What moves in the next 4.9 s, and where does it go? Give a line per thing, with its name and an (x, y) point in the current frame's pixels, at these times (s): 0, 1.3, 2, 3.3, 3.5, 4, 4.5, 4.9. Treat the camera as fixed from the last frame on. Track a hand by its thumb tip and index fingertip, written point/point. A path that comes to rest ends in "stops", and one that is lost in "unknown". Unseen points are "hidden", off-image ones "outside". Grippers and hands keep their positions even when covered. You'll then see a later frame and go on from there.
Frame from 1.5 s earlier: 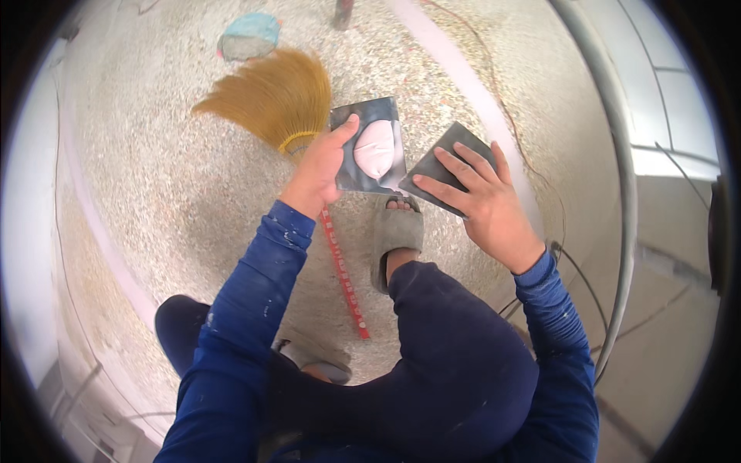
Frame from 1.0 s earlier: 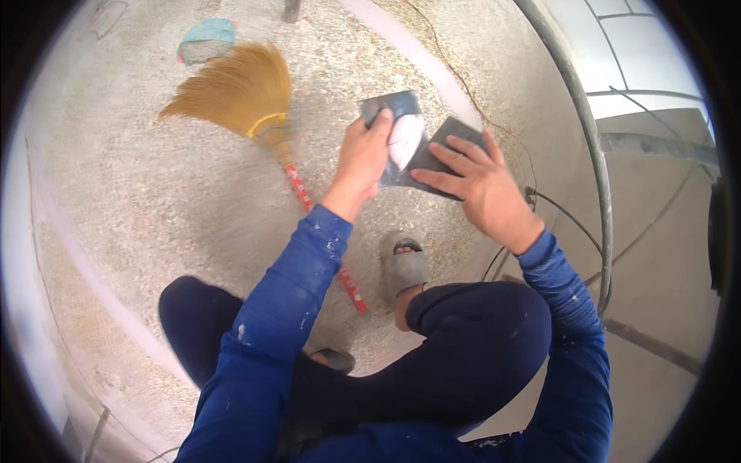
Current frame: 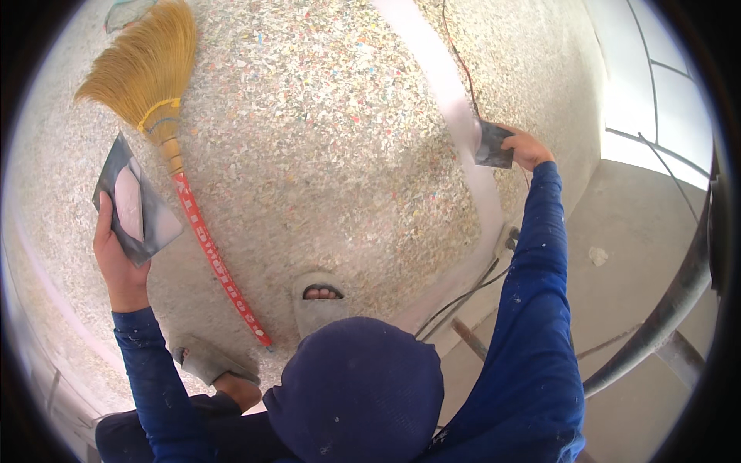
metal scraper plate with pink putty: (134, 203) (135, 186) (146, 165) (149, 158) (148, 167) (134, 177) stops
dark metal scraper blade: (494, 145) (470, 114) (493, 186) (489, 192) (495, 207) (523, 132) (486, 123) (492, 120)
left hand: (104, 195)/(123, 176) (105, 182)/(124, 162) (115, 159)/(136, 139) (121, 152)/(142, 135) (116, 161)/(138, 141) (103, 173)/(123, 153) stops
right hand: (504, 145)/(489, 123) (482, 130)/(451, 113) (501, 206)/(480, 181) (497, 211)/(477, 189) (498, 221)/(486, 192) (525, 148)/(518, 126) (487, 135)/(479, 112) (491, 135)/(483, 104)

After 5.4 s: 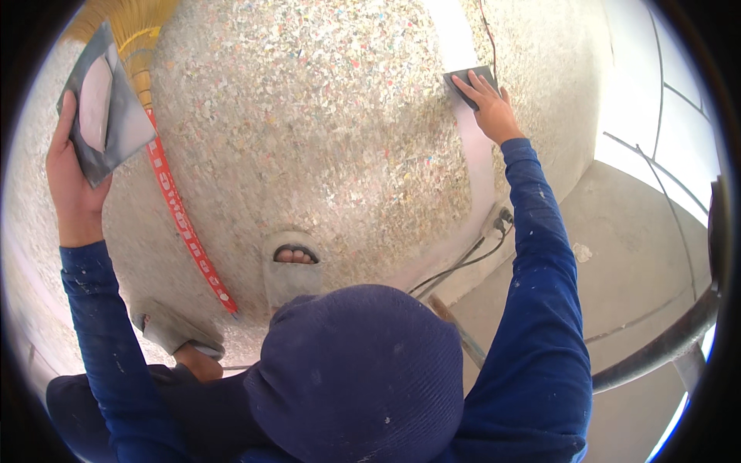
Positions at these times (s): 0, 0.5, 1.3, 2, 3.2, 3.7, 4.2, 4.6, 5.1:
metal scraper plate with pink putty: (103, 106) (111, 96) (104, 98) (129, 91) (153, 97) (359, 189) (329, 223) (161, 100) (120, 83)
dark metal scraper blade: (471, 87) (486, 164) (472, 97) (488, 200) (485, 204) (393, 266) (440, 257) (492, 223) (493, 227)
left hand: (71, 101)/(92, 84) (81, 89)/(99, 74) (71, 101)/(84, 80) (94, 86)/(115, 70) (122, 78)/(150, 63) (344, 153)/(385, 167) (336, 177)/(367, 179) (145, 49)/(193, 43) (100, 38)/(143, 23)
right hand: (484, 105)/(455, 78) (494, 185)/(474, 159) (483, 114)/(452, 92) (494, 218)/(477, 191) (487, 224)/(472, 195) (383, 295)/(389, 261) (449, 270)/(452, 255) (486, 225)/(492, 217) (490, 248)/(494, 246)

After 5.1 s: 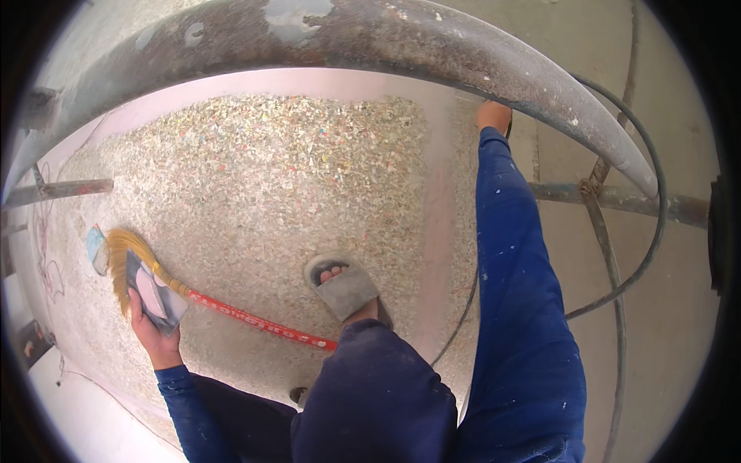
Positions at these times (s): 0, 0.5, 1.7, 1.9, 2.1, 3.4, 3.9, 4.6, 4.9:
metal scraper plate with pink putty: (155, 292) (218, 250) (284, 234) (278, 235) (244, 207) (175, 286) (182, 278) (190, 274) (201, 268)
dark metal scraper blade: (440, 86) (443, 86) (324, 199) (329, 208) (345, 215) (459, 92) (452, 133) (443, 121) (450, 152)
left hand: (130, 289)/(140, 270) (189, 237)/(213, 222) (262, 198)/(287, 197) (257, 201)/(279, 199) (203, 197)/(228, 186) (153, 287)/(162, 270) (158, 278)/(167, 263) (164, 268)/(177, 254) (174, 261)/(190, 246)
right hand: (485, 95)/(489, 90) (450, 100)/(450, 86) (363, 224)/(310, 245) (361, 232)/(314, 246) (383, 231)/(336, 243) (455, 86)/(460, 78) (458, 142)/(442, 121) (460, 132)/(435, 114) (460, 164)/(434, 144)

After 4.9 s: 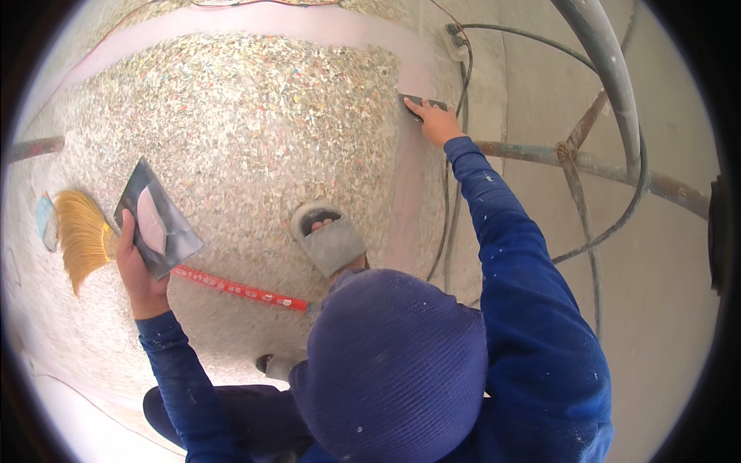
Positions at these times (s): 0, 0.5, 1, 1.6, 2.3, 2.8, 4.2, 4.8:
metal scraper plate with pink putty: (156, 220) (175, 213) (166, 218) (180, 207) (215, 203) (286, 182) (136, 238) (138, 212)
dark metal scraper blade: (421, 108) (417, 166) (409, 61) (415, 96) (411, 179) (366, 176) (380, 21) (423, 43)
left hand: (126, 214)/(145, 195) (143, 201)/(166, 186) (135, 209)/(158, 193) (147, 194)/(171, 179) (184, 184)/(210, 172) (264, 151)/(285, 152) (110, 246)/(121, 229) (112, 218)/(123, 202)
right hand: (430, 120)/(406, 99) (414, 179)/(400, 151) (423, 71)/(403, 49) (428, 107)/(399, 87) (411, 194)/(395, 169) (400, 197)/(341, 188) (405, 19)/(369, 32) (444, 52)/(407, 46)

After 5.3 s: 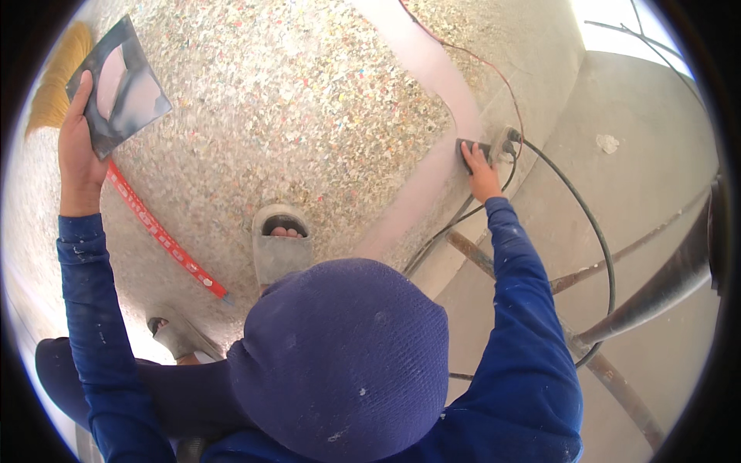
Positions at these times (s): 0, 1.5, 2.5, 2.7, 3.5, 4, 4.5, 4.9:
metal scraper plate with pink putty: (118, 88) (121, 94) (117, 100) (120, 97) (150, 98) (286, 171) (404, 371) (354, 295)
dark metal scraper blade: (474, 155) (459, 164) (458, 100) (463, 126) (406, 218) (382, 257) (412, 434) (383, 377)
left hand: (91, 76)/(114, 64) (93, 85)/(114, 71) (89, 93)/(110, 79) (93, 91)/(113, 77) (116, 79)/(147, 64) (260, 119)/(295, 127) (409, 343)/(430, 350) (347, 280)/(379, 257)
right hand: (474, 176)/(463, 144) (460, 186)/(448, 151) (473, 119)/(440, 96) (470, 145)/(448, 114) (400, 236)/(398, 198) (379, 282)/(388, 240) (398, 434)/(423, 432) (394, 387)/(406, 358)

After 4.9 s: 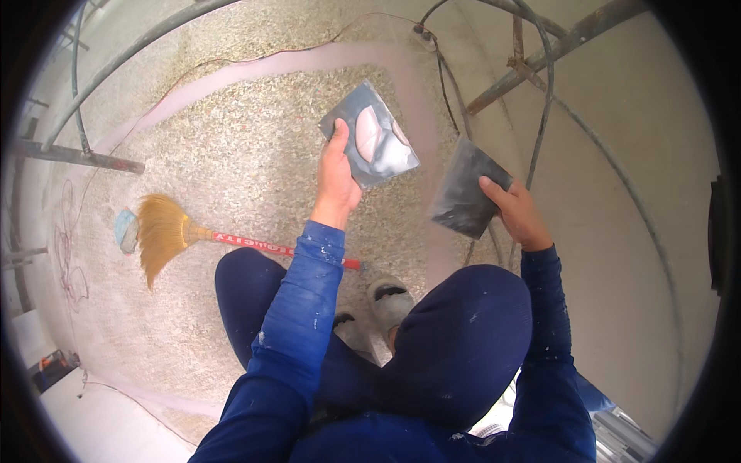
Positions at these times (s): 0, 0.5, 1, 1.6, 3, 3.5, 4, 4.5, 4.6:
metal scraper plate with pink putty: (369, 135) (396, 142) (337, 157) (317, 159) (347, 196) (346, 196) (340, 194) (321, 211) (315, 210)
dark metal scraper blade: (470, 189) (439, 172) (392, 149) (393, 155) (427, 188) (425, 181) (422, 170) (433, 12) (429, 21)
left hand: (339, 118)/(364, 114) (373, 127)/(390, 131) (312, 143)/(340, 137) (294, 149)/(315, 142) (337, 174)/(345, 168) (339, 173)/(345, 170) (329, 172)/(340, 170) (304, 192)/(313, 187) (298, 192)/(308, 188)
right hand: (480, 185)/(472, 164) (452, 154)/(441, 146) (409, 169)/(391, 144) (399, 162)/(386, 151) (441, 188)/(435, 178) (438, 182)/(438, 169) (435, 173)/(431, 161) (457, 13)/(449, 2) (449, 20)/(443, 10)

